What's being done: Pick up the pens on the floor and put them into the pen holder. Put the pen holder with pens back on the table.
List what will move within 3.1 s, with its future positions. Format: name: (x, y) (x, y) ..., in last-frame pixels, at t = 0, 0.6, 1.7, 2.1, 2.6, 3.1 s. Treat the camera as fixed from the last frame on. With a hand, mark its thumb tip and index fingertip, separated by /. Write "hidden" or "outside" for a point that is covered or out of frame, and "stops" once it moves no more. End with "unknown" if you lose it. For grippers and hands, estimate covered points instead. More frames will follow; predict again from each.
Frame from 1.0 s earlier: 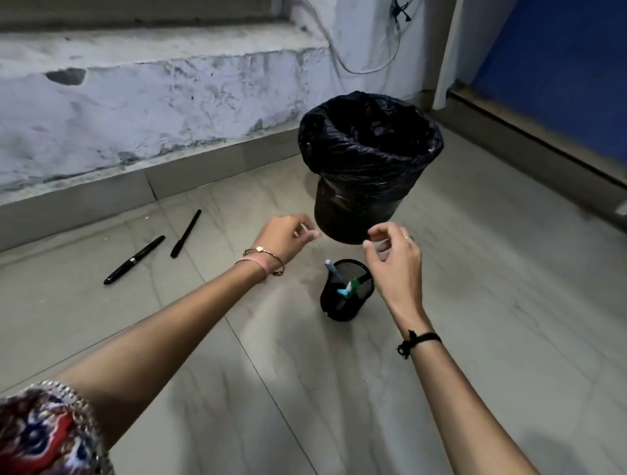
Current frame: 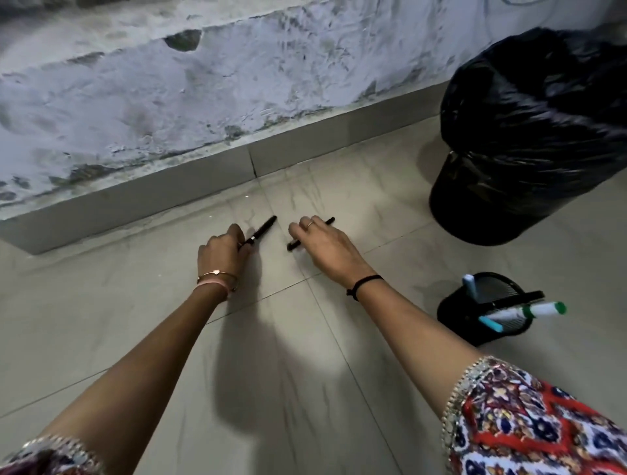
thick black pen with silver marks: (250, 241) (567, 312) hidden hidden hidden hidden
thin black pen: (311, 234) (609, 299) hidden hidden hidden hidden
black mesh pen holder: (482, 309) (482, 309) (522, 288) hidden hidden hidden
left hand: (246, 243)/(239, 240) (457, 245)/(462, 239) (482, 287)/(482, 283) unknown
right hand: (314, 236)/(297, 228) (575, 255)/(589, 241) (574, 323)/(566, 306) unknown

